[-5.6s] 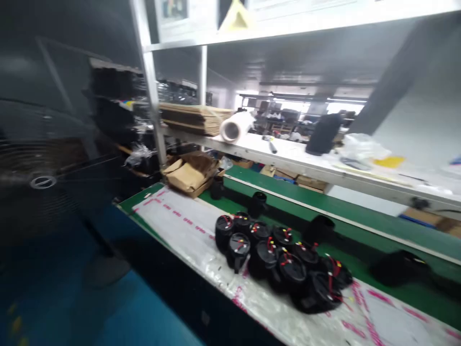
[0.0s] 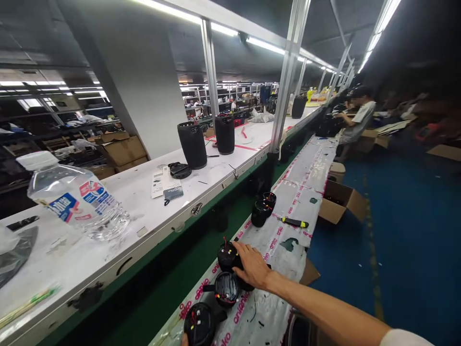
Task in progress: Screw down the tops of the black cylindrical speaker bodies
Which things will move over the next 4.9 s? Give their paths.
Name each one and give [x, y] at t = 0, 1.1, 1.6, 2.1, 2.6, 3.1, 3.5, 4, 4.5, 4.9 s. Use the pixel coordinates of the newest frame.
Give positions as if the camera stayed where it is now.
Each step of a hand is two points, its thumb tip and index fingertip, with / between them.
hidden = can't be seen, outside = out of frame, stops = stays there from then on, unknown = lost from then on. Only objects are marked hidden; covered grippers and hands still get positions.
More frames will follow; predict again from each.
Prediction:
black and yellow utility knife: [294, 222] [298, 228] [293, 262] [281, 345] outside outside outside outside outside outside
right hand: [236, 265]/[232, 242] [299, 231]/[299, 232] unknown

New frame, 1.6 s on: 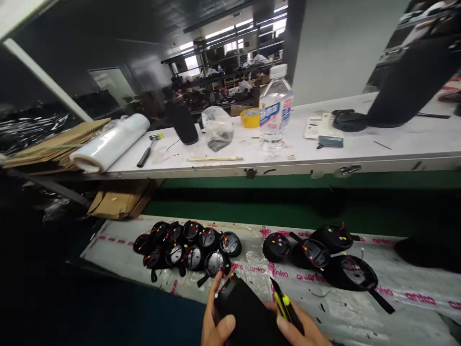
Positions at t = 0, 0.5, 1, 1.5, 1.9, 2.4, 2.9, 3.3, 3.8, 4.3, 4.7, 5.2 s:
black and yellow utility knife: outside [369, 325] [257, 318] [258, 308] [261, 309] [261, 307] [267, 312] [264, 311] [261, 313] [261, 315] stops
black cylindrical speaker body: [245, 313] outside outside outside outside outside outside outside outside outside stops
left hand: [230, 316]/[221, 277] [214, 338]/[215, 310] [235, 323]/[223, 290] [241, 320]/[227, 289] [244, 325]/[229, 291] [248, 324]/[231, 289] [255, 326]/[235, 295] [251, 321]/[235, 295] [247, 322]/[231, 292] [249, 324]/[233, 296] [248, 325]/[231, 298] [251, 329]/[231, 299]

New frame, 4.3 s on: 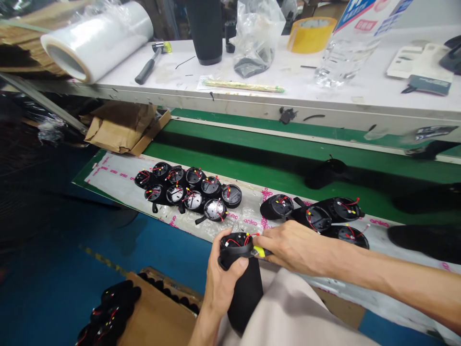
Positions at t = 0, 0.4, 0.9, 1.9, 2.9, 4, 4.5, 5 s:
black and yellow utility knife: [260, 253] [260, 254] [260, 255] [270, 241] [254, 261] [254, 255] [253, 259] [289, 201]
black cylindrical speaker body: [241, 281] [241, 281] [241, 282] [239, 280] [235, 279] [236, 286] [233, 278] [257, 235]
left hand: [243, 257]/[228, 233] [242, 257]/[226, 235] [244, 260]/[226, 236] [237, 255]/[226, 233] [223, 260]/[206, 242] [210, 258]/[216, 239] [219, 253]/[214, 234] [265, 241]/[247, 215]
right hand: [264, 253]/[264, 246] [262, 255]/[263, 245] [263, 252]/[267, 243] [261, 245]/[264, 247] [242, 292]/[248, 252] [251, 260]/[244, 251] [251, 264]/[244, 255] [283, 213]/[290, 189]

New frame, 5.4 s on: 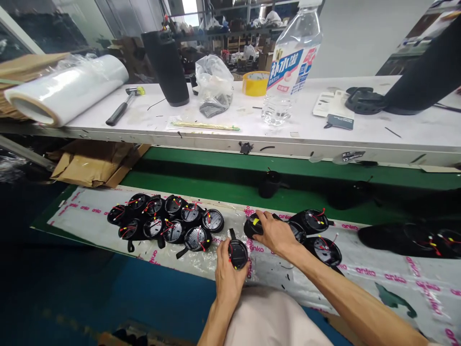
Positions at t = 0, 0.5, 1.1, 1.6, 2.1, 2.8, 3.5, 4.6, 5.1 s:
black and yellow utility knife: [257, 222] [301, 211] [250, 285] [245, 291] [248, 292] [250, 290] hidden [260, 260] [275, 271]
black cylindrical speaker body: [254, 228] [272, 239] [224, 321] [220, 329] [222, 329] [223, 331] [227, 332] [227, 327] [241, 315]
left hand: [246, 258]/[229, 237] [233, 264]/[221, 240] [224, 295]/[216, 259] [226, 299]/[209, 259] [230, 299]/[210, 259] [231, 299]/[212, 258] [236, 299]/[215, 263] [225, 297]/[211, 261] [255, 315]/[234, 253]
right hand: [257, 234]/[258, 210] [289, 241]/[280, 203] [257, 292]/[247, 282] [249, 296]/[253, 282] [252, 298]/[257, 286] [252, 294]/[257, 280] unknown

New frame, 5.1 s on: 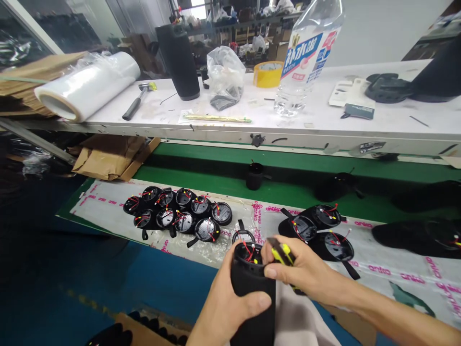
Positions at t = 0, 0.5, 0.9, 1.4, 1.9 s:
black and yellow utility knife: [285, 258] [284, 262] [278, 244] [265, 266] hidden
black cylindrical speaker body: [254, 293] [254, 294] [241, 298] [241, 298] hidden
left hand: [266, 295]/[244, 241] [236, 277]/[243, 242] [236, 279]/[227, 243] [245, 279]/[222, 243] [248, 255]/[231, 229]
right hand: [265, 274]/[268, 263] [278, 258]/[272, 246] [268, 248]/[264, 245] [261, 277]/[253, 258] unknown

